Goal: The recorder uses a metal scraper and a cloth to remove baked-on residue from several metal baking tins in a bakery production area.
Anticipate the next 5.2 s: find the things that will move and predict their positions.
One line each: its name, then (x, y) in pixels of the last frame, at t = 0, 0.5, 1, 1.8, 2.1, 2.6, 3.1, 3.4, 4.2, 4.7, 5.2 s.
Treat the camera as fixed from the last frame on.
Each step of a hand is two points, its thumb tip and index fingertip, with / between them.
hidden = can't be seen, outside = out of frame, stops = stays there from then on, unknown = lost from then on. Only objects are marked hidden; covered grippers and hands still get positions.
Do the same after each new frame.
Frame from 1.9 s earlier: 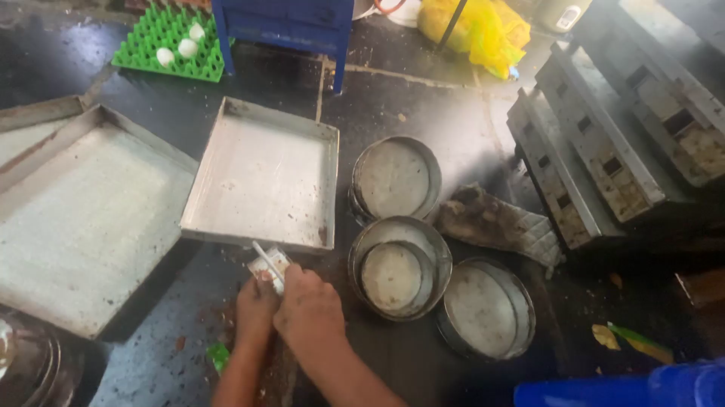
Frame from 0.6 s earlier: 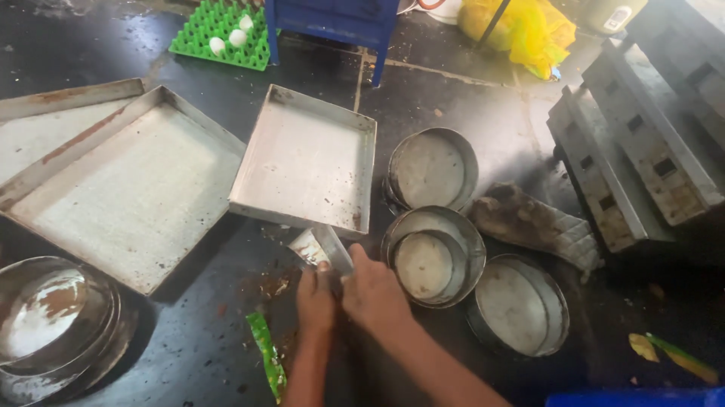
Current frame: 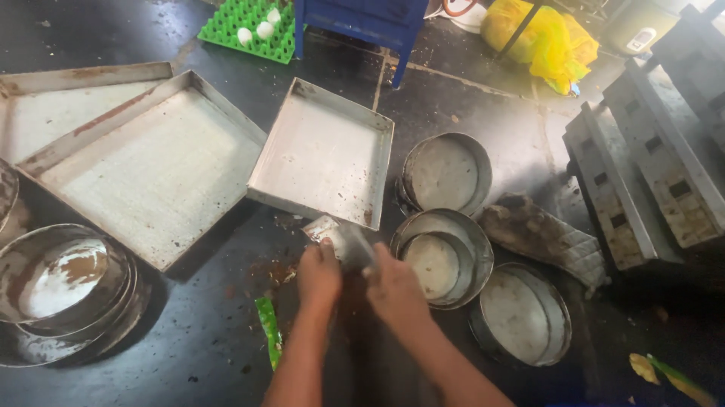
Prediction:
flat metal scraper: (356, 246) (350, 244) (353, 243) (360, 241) (349, 241) (318, 195) (357, 260) (345, 204) (369, 235) (346, 219) (361, 227)
small round metal tin: (330, 241) (325, 236) (323, 234) (324, 237) (325, 240) (326, 255) (330, 243) (332, 248) (348, 242) (343, 251) (345, 239)
left hand: (326, 241)/(330, 252) (328, 234)/(336, 246) (323, 227)/(332, 243) (318, 224)/(328, 238) (319, 229)/(324, 240) (329, 264)/(329, 260) (340, 260)/(329, 241) (344, 270)/(337, 253) (353, 255)/(344, 243) (364, 278)/(354, 270) (346, 249)/(350, 245)
right hand: (368, 269)/(376, 255) (357, 270)/(371, 246) (358, 264)/(364, 249) (371, 264)/(377, 258) (359, 264)/(364, 251) (329, 216)/(337, 198) (368, 287)/(369, 258) (354, 227)/(361, 211) (373, 262)/(384, 234) (356, 244)/(366, 231) (361, 249)/(377, 221)

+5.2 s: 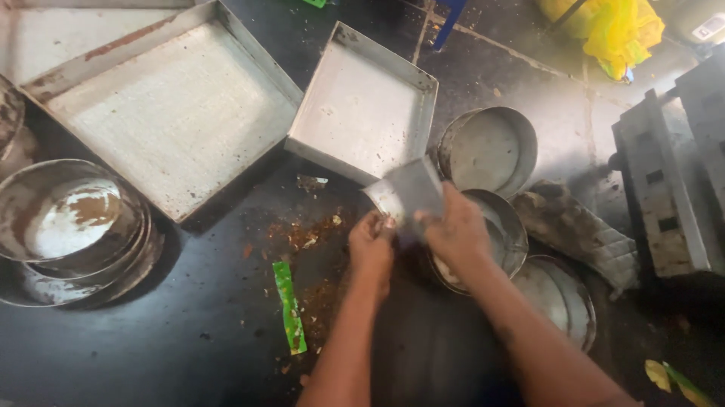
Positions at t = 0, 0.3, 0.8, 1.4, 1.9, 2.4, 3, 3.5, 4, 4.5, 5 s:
flat metal scraper: (415, 196) (406, 198) (402, 207) (411, 211) (408, 208) (424, 215) (424, 222) (420, 200) (546, 202) (539, 245) hidden
small round metal tin: (391, 207) (384, 200) (380, 201) (388, 207) (381, 211) (388, 209) (387, 208) (378, 195) (446, 189) (477, 259) hidden
left hand: (390, 218)/(394, 214) (391, 220)/(392, 212) (382, 214)/(383, 205) (369, 198)/(375, 199) (370, 190)/(381, 196) (364, 185)/(377, 187) (388, 194)/(382, 187) (389, 191)/(371, 178) (451, 229)/(452, 199) (450, 286)/(470, 239) (385, 242)/(390, 211)
right hand: (413, 221)/(434, 191) (413, 222)/(423, 197) (412, 221)/(425, 197) (412, 232)/(422, 209) (423, 217)/(424, 198) (425, 239)/(442, 227) (429, 242)/(440, 233) (425, 214)/(436, 202) (545, 196)/(569, 186) (539, 237)/(555, 227) unknown

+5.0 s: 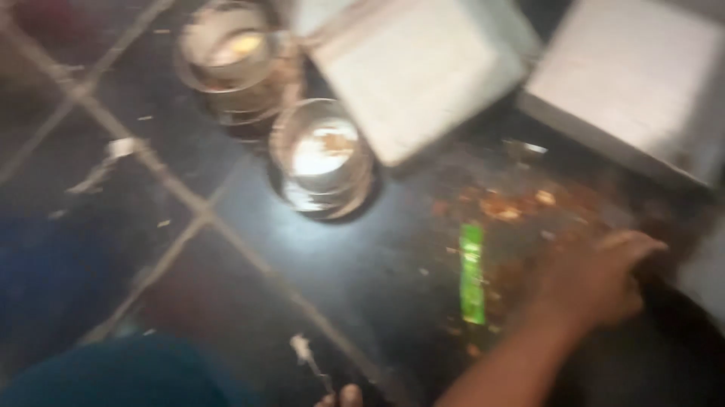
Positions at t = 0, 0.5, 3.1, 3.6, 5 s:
flat metal scraper: hidden hidden hidden outside (678, 160)
round metal tin with brown residue: (316, 140) (316, 140) (544, 174) (710, 234) (607, 185)
left hand: (629, 284)/(652, 248) (493, 265)/(450, 220) (475, 165)/(485, 172) (635, 256)/(628, 229) (577, 221)/(542, 181)

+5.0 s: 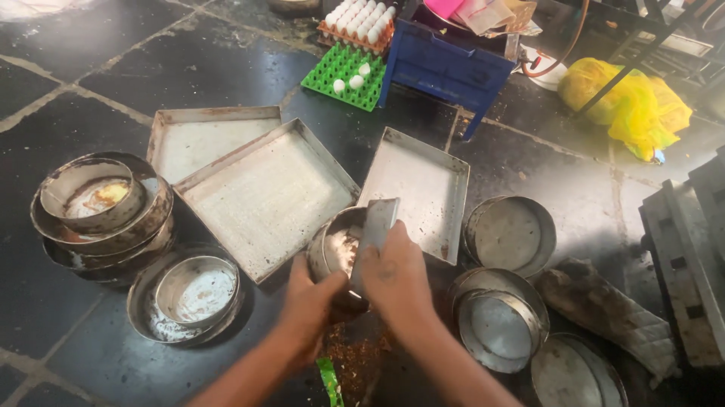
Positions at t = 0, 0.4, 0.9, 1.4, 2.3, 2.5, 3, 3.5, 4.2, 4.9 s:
flat metal scraper: (376, 235) (397, 227) (390, 209) (361, 253) (346, 248) (345, 241) (362, 265) (347, 242) (372, 249) (400, 243)
round metal tin with brown residue: (349, 253) (340, 238) (366, 243) (361, 252) (356, 268) (355, 259) (350, 251) (363, 256) (359, 247) (357, 251)
left hand: (344, 275)/(331, 256) (336, 257)/(317, 237) (347, 260)/(336, 238) (352, 266)/(340, 245) (336, 272)/(338, 256) (336, 270)/(336, 254) (335, 266)/(328, 239) (345, 265)/(331, 239) (352, 266)/(333, 231) (348, 270)/(329, 229)
right hand: (370, 248)/(383, 245) (404, 235)/(416, 208) (392, 208)/(395, 192) (364, 261)/(365, 254) (349, 256)/(346, 254) (353, 238)/(357, 239) (371, 264)/(371, 256) (359, 243)/(361, 247) (364, 242)/(371, 240) (393, 239)/(397, 236)

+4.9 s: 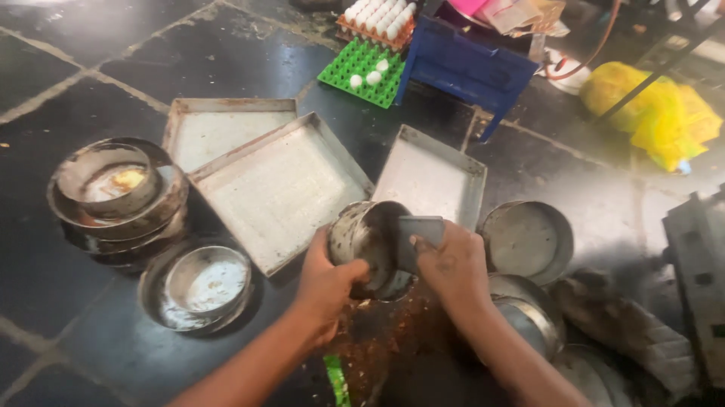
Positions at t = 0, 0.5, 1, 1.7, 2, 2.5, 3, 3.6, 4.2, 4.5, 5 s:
flat metal scraper: (418, 243) (390, 253) (394, 264) (406, 242) (409, 232) (395, 237) (386, 242) (377, 246) (372, 248) (403, 221) (444, 217)
round metal tin with brown residue: (374, 249) (375, 254) (389, 260) (391, 236) (391, 231) (384, 235) (378, 245) (377, 250) (369, 254) (388, 223) (349, 254)
left hand: (364, 268)/(345, 225) (365, 270)/(348, 228) (368, 269)/(365, 242) (371, 275)/(367, 234) (366, 273)/(374, 231) (364, 244)/(370, 210) (349, 242)/(359, 217) (346, 249)/(362, 213) (335, 247)/(369, 206) (350, 249)/(372, 199) (346, 239)/(328, 236)
right hand: (411, 239)/(416, 236) (393, 251)/(401, 244) (395, 256)/(399, 244) (410, 231)/(416, 222) (407, 235)/(419, 224) (398, 237)/(403, 219) (390, 238)/(394, 222) (379, 249)/(375, 234) (371, 249)/(370, 223) (403, 213)/(411, 198) (435, 232)/(459, 215)

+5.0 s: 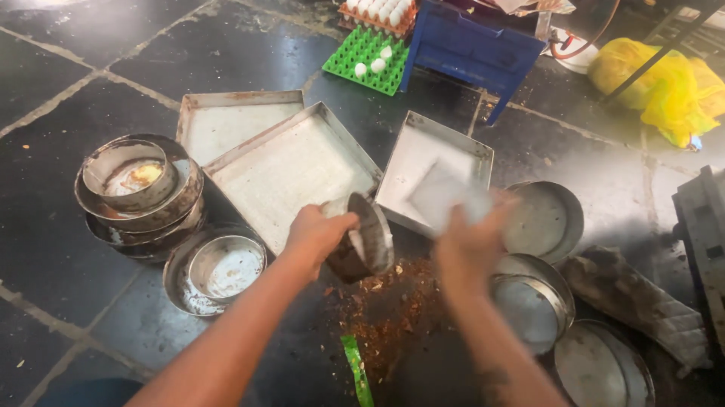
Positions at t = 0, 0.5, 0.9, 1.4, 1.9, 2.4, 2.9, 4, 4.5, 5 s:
flat metal scraper: (449, 198) (398, 244) (383, 243) (405, 262) (398, 231) (416, 216) (410, 205) (428, 212) (405, 205) (425, 241)
round metal tin with brown residue: (358, 237) (333, 238) (360, 233) (371, 223) (375, 221) (399, 203) (381, 210) (397, 207) (375, 205) (390, 213)
left hand: (355, 223)/(338, 222) (346, 219)/(308, 198) (351, 220)/(340, 190) (362, 200)/(365, 170) (357, 191)/(362, 168) (389, 227)/(373, 185) (398, 204)/(366, 192) (392, 207)/(367, 200) (367, 206)/(351, 195) (369, 209)/(360, 192)
right hand: (441, 212)/(463, 195) (405, 248)/(420, 234) (393, 255)/(400, 234) (386, 254)/(387, 235) (391, 246)/(401, 203) (420, 200)/(416, 188) (423, 204)/(428, 194) (432, 190)/(426, 203) (416, 206)/(427, 200) (412, 236)/(419, 237)

